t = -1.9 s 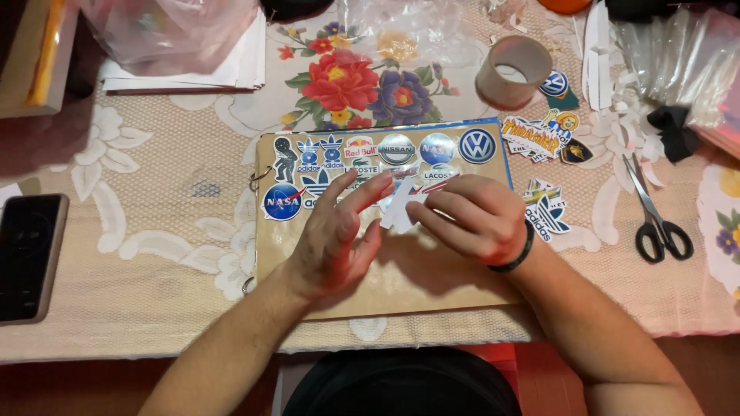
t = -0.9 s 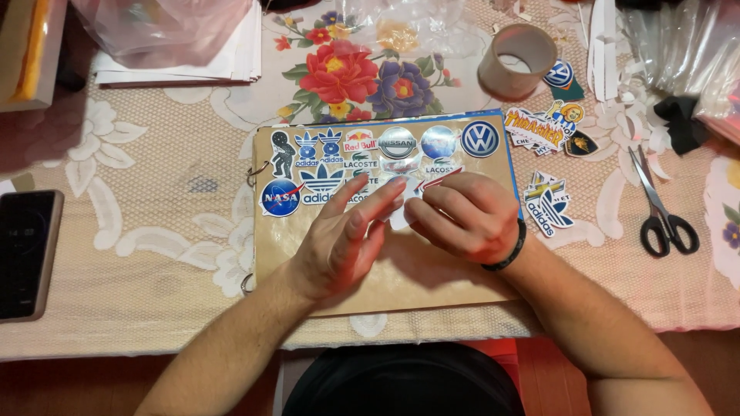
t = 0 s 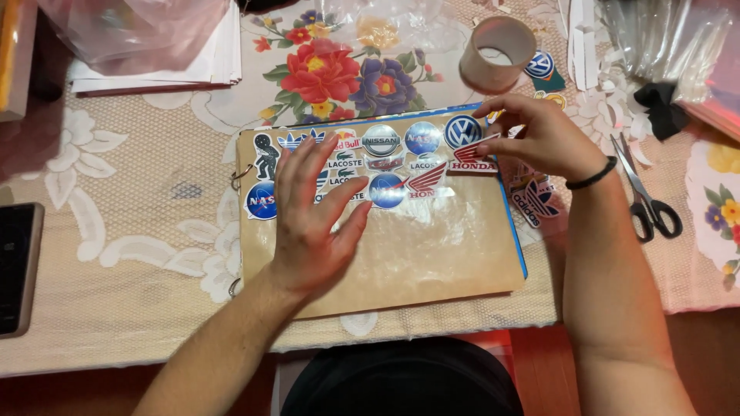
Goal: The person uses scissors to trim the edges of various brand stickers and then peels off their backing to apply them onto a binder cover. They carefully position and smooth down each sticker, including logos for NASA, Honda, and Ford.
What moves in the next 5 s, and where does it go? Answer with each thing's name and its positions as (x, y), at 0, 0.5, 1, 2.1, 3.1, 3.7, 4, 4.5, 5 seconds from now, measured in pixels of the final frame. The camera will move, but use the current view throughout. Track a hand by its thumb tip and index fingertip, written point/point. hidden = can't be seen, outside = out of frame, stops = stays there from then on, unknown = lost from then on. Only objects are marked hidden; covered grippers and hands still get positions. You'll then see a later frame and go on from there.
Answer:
yellow Thrasher flame sticker: hidden hidden hidden (526, 115) (596, 84) (588, 99) stops
blue oval Ford sticker: hidden hidden hidden hidden (528, 95) (528, 95) (529, 103) (540, 110) (535, 102)
left hand: (367, 199)/(365, 180) (364, 198)/(364, 178) (364, 197)/(362, 173) (362, 201)/(339, 155) (361, 201)/(335, 155) (361, 201)/(335, 155) (361, 203)/(326, 151) (339, 225)/(302, 117) (334, 232)/(305, 119)
right hand: (480, 151)/(476, 118) (472, 155)/(471, 120) (471, 156)/(475, 115) (525, 143)/(556, 118) (589, 89)/(622, 69) (520, 107)/(538, 96) (523, 117)/(538, 106) (534, 127)/(554, 113) (538, 115)/(537, 96)

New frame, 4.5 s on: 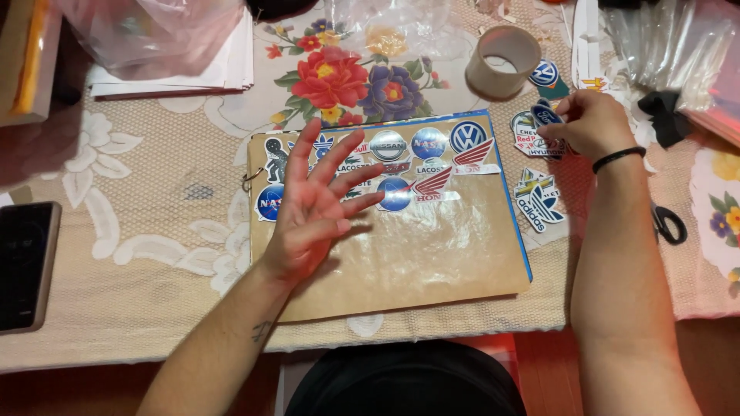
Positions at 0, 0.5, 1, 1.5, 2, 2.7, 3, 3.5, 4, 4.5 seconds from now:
blue oval Ford sticker: (547, 117) (543, 109) (446, 216) (387, 230) (385, 228) (400, 221) (639, 124) (483, 183) stops
left hand: (351, 226)/(316, 121) (346, 232)/(319, 123) (341, 248)/(322, 135) (372, 252)/(338, 220) (377, 253)/(347, 228) (382, 235)/(343, 203) (258, 192)/(240, 191) (245, 286)/(239, 284) (373, 270)/(379, 261) (471, 237)/(473, 190)
right hand: (541, 133)/(561, 119) (545, 121)/(544, 103) (434, 211)/(436, 212) (415, 227)/(411, 232) (406, 226)/(402, 223) (429, 232)/(418, 218) (635, 130)/(664, 128) (505, 187)/(507, 157) (495, 188)/(495, 160) (491, 187)/(497, 159)

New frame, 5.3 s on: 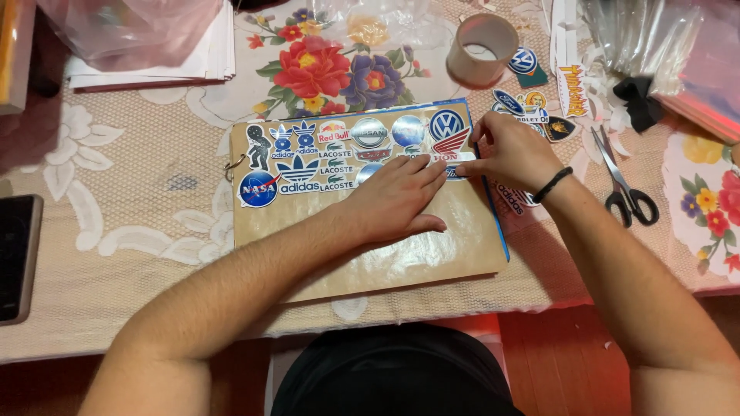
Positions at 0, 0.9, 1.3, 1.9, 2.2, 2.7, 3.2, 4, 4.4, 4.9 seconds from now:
roll of packing tape: (482, 50) (482, 50) (482, 50) (482, 50) (482, 50) (482, 50) (481, 49) (507, 160) (457, 192) (516, 187)
left hand: (448, 228)/(446, 174) (477, 203)/(472, 146) (374, 154)/(377, 104) (336, 175)/(302, 128) (336, 176)/(299, 122) (314, 125)/(316, 115) (439, 83)/(444, 77) (403, 191)/(400, 146) (440, 282)/(422, 250) (377, 220)/(399, 190)
right hand: (458, 172)/(477, 145) (507, 106)/(518, 103) (468, 124)/(478, 113) (400, 181)/(427, 117) (405, 176)/(433, 110) (564, 68)/(570, 41) (498, 64)/(495, 42) (542, 209)/(521, 170) (528, 159)/(433, 144) (573, 311)/(507, 142)

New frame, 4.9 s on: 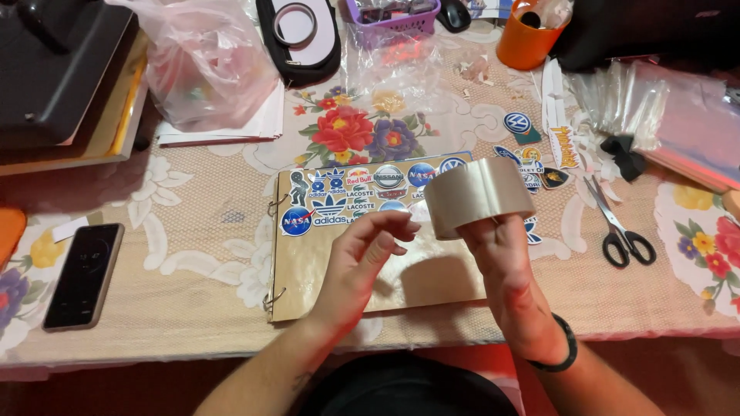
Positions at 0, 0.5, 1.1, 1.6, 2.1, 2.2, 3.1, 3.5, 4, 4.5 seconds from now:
roll of packing tape: (478, 198) (495, 211) (501, 199) (457, 110) (450, 124) stops
black-handled scissors: (615, 228) (615, 228) (615, 228) (615, 228) (602, 227) (601, 230) (571, 259) (531, 265) (437, 306) (440, 305)
small piece of clear tape: hidden hidden (453, 293) (378, 245) (392, 253) (399, 259) (418, 253) (415, 250) (426, 246) (427, 246)
left hand: (390, 234)/(409, 217) (413, 249)/(409, 227) (457, 297)/(448, 300) (382, 250)/(378, 241) (394, 253)/(394, 248) (401, 260)/(399, 252) (407, 253)/(412, 244) (405, 251)/(411, 241) (413, 252)/(419, 246) (411, 245)/(415, 243)
right hand: (520, 280)/(485, 177) (514, 302)/(483, 201) (536, 247)/(515, 186) (457, 129)/(456, 118) (603, 252)/(610, 232) (596, 260)/(601, 241) (539, 273)/(571, 249) (502, 281)/(532, 259) (411, 344)/(433, 324) (410, 331)/(432, 316)

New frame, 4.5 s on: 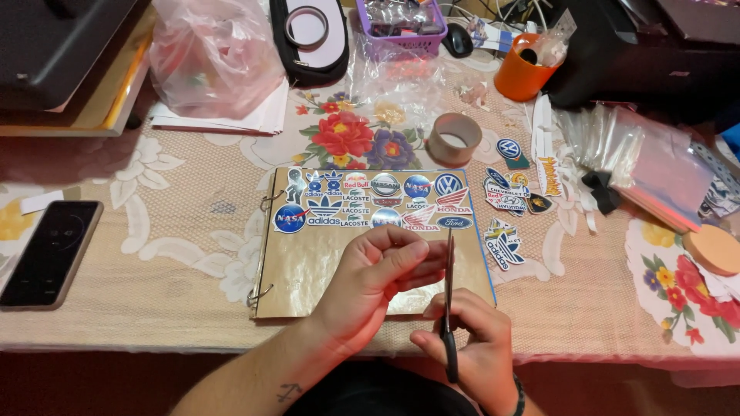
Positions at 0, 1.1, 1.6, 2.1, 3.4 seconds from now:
black-handled scissors: (447, 310) (455, 304) (451, 307) (477, 324) (577, 254)
small piece of clear tape: (438, 251) (433, 253) (439, 250) (433, 272) (425, 300)
left hand: (424, 249)/(425, 248) (418, 248)/(411, 252) (443, 249)/(410, 189) (435, 270)/(403, 202) (416, 300)/(394, 257)
right hand: (410, 334)/(431, 322) (413, 321)/(435, 321) (416, 321)/(438, 318) (448, 349)/(450, 301) (432, 299)/(439, 277)

